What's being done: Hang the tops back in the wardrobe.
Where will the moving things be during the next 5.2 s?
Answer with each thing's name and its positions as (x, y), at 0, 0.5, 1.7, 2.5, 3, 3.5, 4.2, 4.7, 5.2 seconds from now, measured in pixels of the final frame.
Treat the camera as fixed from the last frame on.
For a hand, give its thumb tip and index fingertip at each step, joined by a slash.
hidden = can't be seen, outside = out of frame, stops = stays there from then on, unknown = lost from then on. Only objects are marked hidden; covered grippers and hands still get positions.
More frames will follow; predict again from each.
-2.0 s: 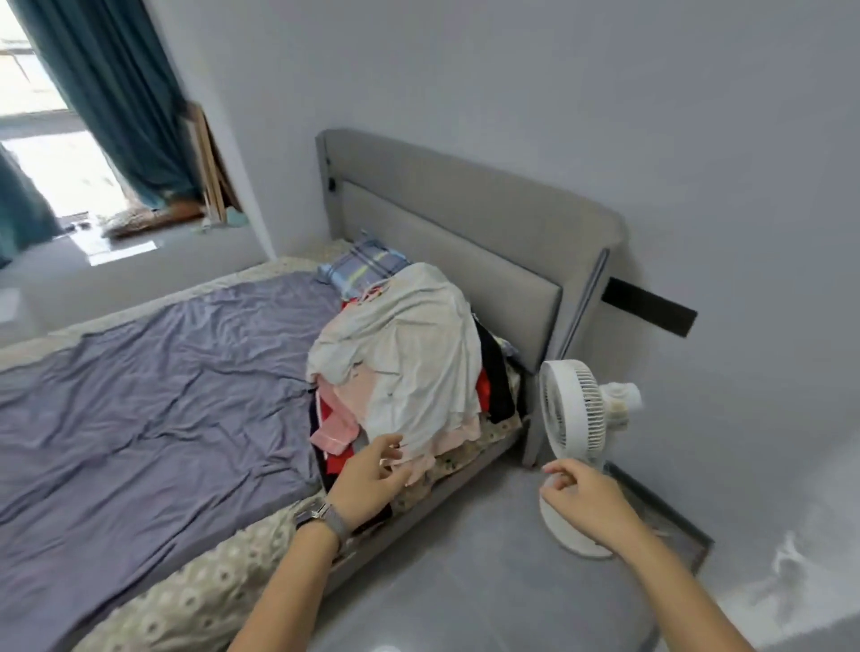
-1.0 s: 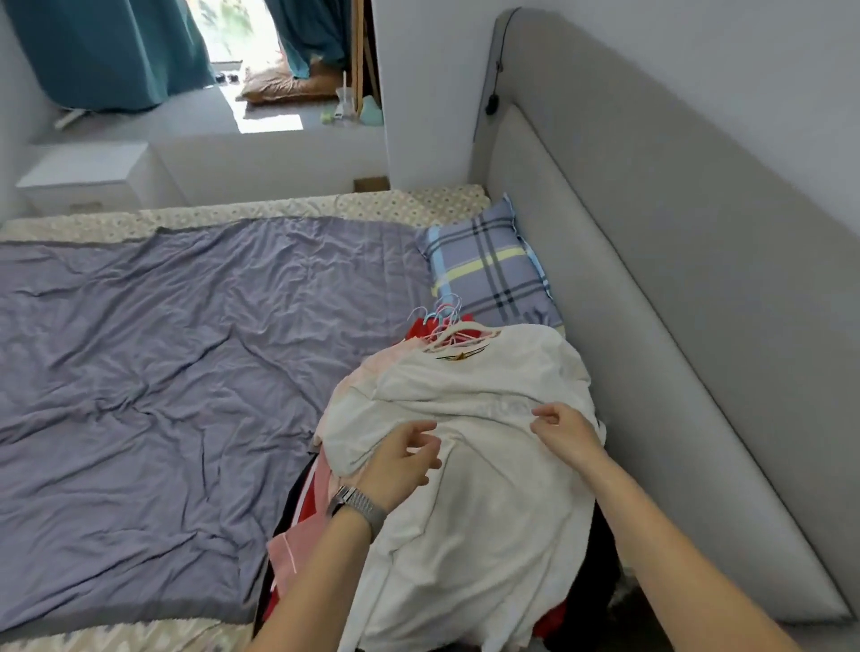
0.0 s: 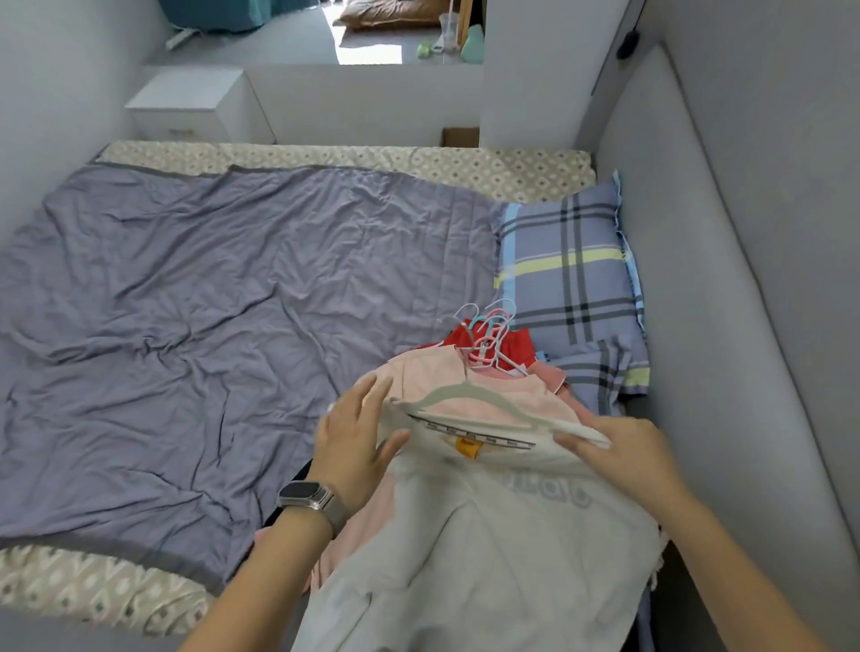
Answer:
white T-shirt on a hanger: (490, 544) (484, 561) outside outside outside hidden hidden hidden hidden
pale pink top on a hanger: (450, 376) (438, 400) outside hidden hidden hidden hidden hidden hidden
left hand: (408, 427)/(392, 381) (390, 432)/(398, 430) outside unknown
right hand: (556, 438)/(577, 454) (544, 403)/(529, 381) outside/(288, 616) unknown

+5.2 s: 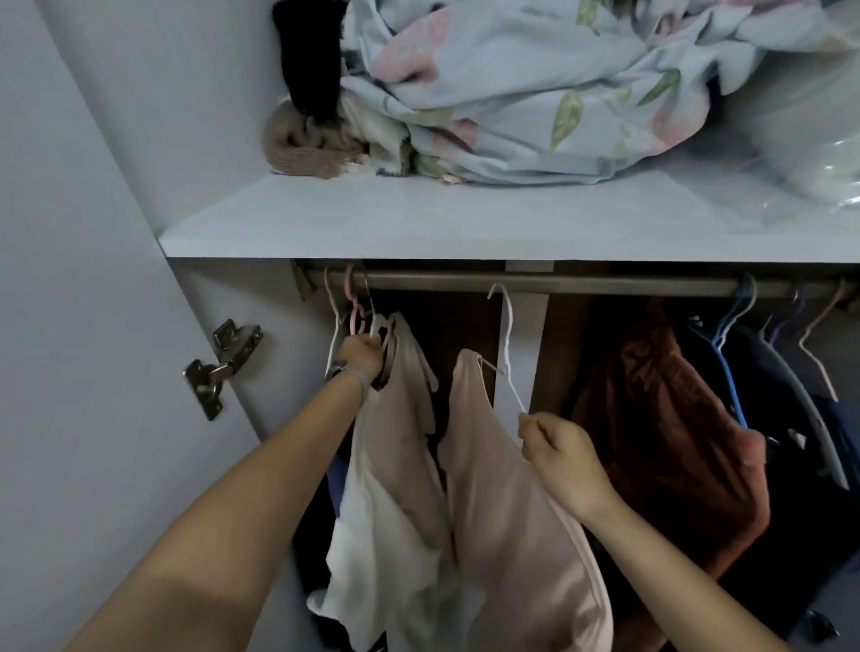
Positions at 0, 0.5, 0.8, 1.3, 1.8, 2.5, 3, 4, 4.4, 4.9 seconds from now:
pale pink top on a hanger: (517, 524) (458, 492) (434, 483) (420, 478) (433, 396) hidden hidden hidden hidden hidden
left hand: (374, 337)/(382, 354) (372, 376)/(373, 358) (346, 410)/(349, 396) (353, 415)/(361, 402) (489, 420)/(493, 406) outside unknown
right hand: (520, 415)/(534, 455) (453, 377)/(454, 405) (424, 349)/(426, 374) (391, 373)/(393, 392) (537, 431)/(533, 438) outside unknown

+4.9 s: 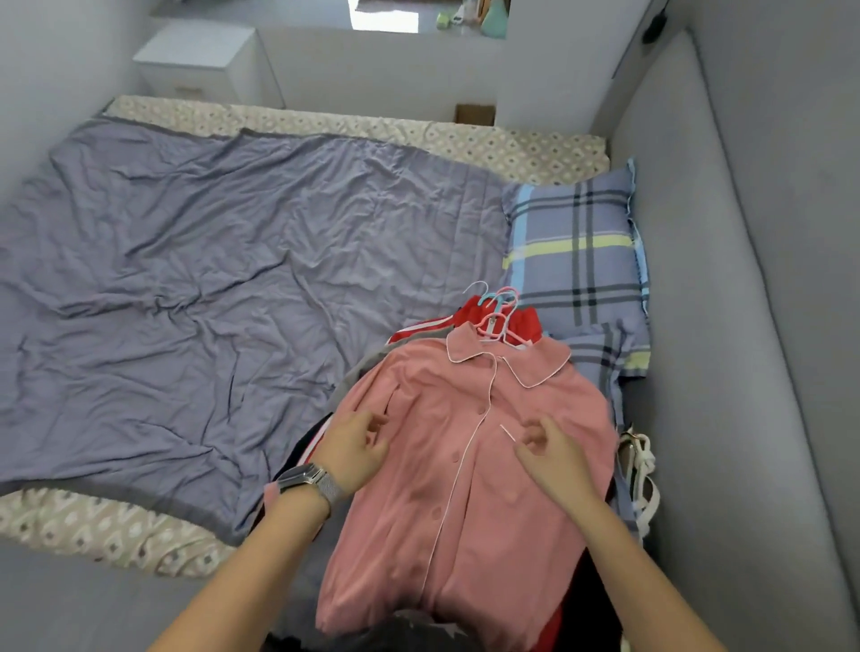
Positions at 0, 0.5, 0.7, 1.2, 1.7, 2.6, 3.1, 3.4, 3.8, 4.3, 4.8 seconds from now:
pink collared pajama shirt on a hanger: (464, 484) (461, 481) (460, 481) (463, 507) (465, 508) (463, 512) (456, 526) (429, 551) (293, 630) outside outside
gray top on a pink hanger: (316, 565) (316, 565) (316, 565) (316, 565) (316, 565) (450, 378) (415, 396) (387, 426) (244, 522) (47, 561) outside
left hand: (384, 435)/(384, 415) (385, 429)/(386, 411) (386, 435)/(387, 418) (413, 397)/(376, 354) (409, 393)/(389, 409) (408, 402)/(392, 424) (374, 436)/(362, 430) (291, 474)/(284, 454) outside unknown
right hand: (517, 450)/(519, 432) (539, 386)/(567, 358) (530, 379)/(555, 357) (518, 421)/(565, 439) (529, 384)/(534, 369) (526, 366)/(531, 378) (503, 404)/(536, 425) (418, 485)/(483, 496) outside outside outside

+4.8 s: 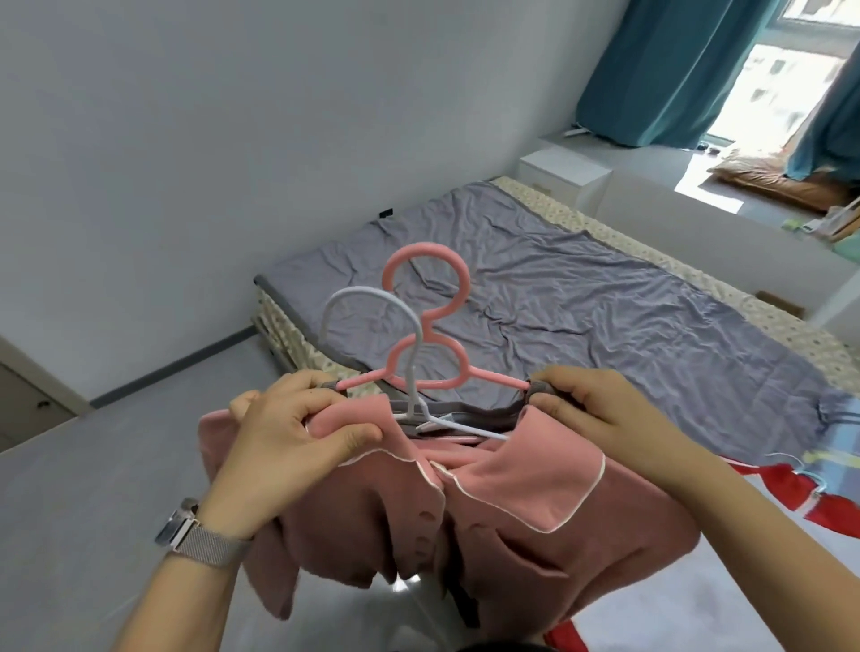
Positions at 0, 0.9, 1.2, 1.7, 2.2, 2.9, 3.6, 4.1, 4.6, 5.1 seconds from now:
pink collared pajama shirt on a hanger: (464, 518) (458, 505) (462, 504) (347, 550) outside hidden hidden hidden hidden hidden
gray top on a pink hanger: (464, 417) (433, 407) (453, 410) (269, 483) outside hidden hidden hidden hidden hidden
left hand: (382, 426)/(377, 406) (376, 416)/(359, 416) (397, 416)/(384, 383) (250, 489)/(262, 508) outside unknown
right hand: (533, 395)/(526, 407) (539, 416)/(561, 420) (527, 416)/(548, 420) (327, 486)/(354, 479) outside unknown

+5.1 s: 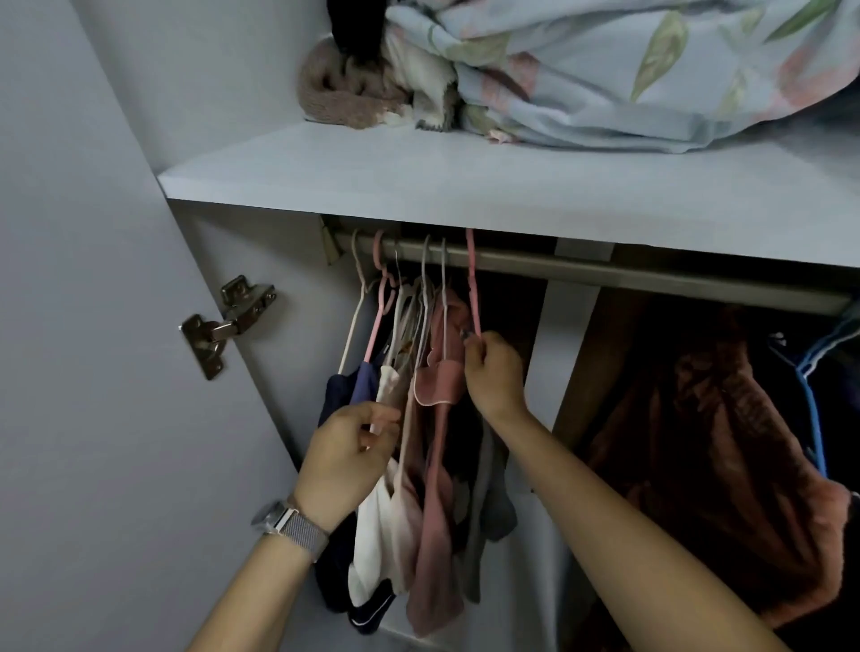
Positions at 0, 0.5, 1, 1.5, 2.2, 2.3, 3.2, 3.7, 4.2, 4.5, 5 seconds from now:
gray top on a pink hanger: (486, 484) (476, 488) (486, 462) (486, 462) hidden hidden hidden hidden hidden hidden hidden
left hand: (392, 425)/(406, 419) (393, 452)/(406, 441) (446, 481)/(460, 463) outside unknown
right hand: (471, 338)/(467, 358) (466, 349)/(459, 353) (547, 469)/(538, 459) outside unknown

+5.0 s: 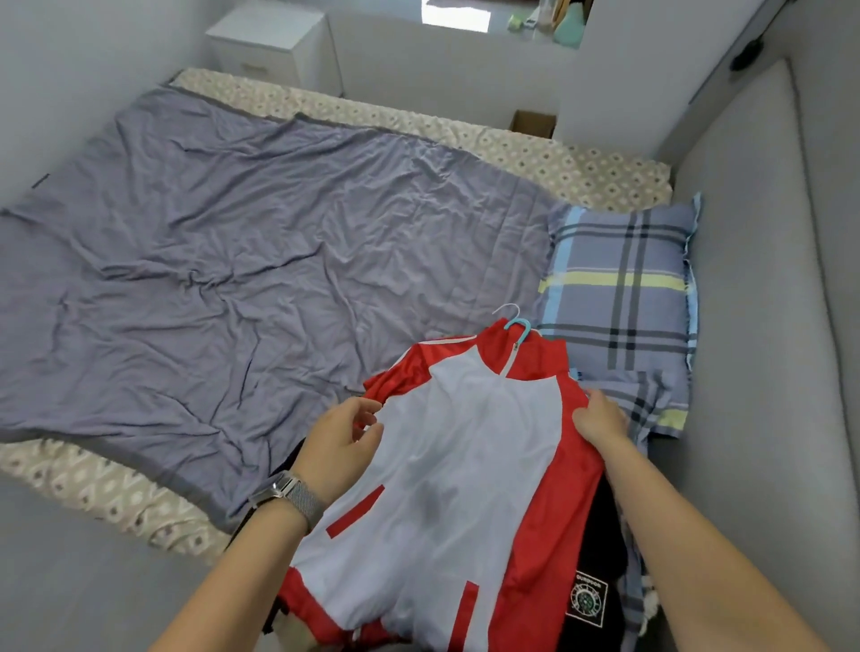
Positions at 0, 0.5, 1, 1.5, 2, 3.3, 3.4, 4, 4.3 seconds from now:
red and white track jacket on a hanger: (450, 491) (442, 485) (440, 511) (440, 540) (440, 543) (291, 597) (245, 620) outside outside
black and khaki jacket on a hanger: (594, 571) (594, 571) (594, 571) (594, 571) (508, 407) (286, 509) (209, 521) outside outside
left hand: (381, 417)/(382, 400) (365, 423)/(365, 406) (384, 399)/(369, 371) (396, 437)/(379, 454) (384, 443)/(376, 455) (79, 607)/(111, 547) outside outside unknown
right hand: (584, 413)/(582, 399) (523, 360)/(530, 374) (543, 426)/(536, 461) (536, 399)/(530, 413) (533, 418)/(544, 424) outside/(174, 636) outside outside unknown

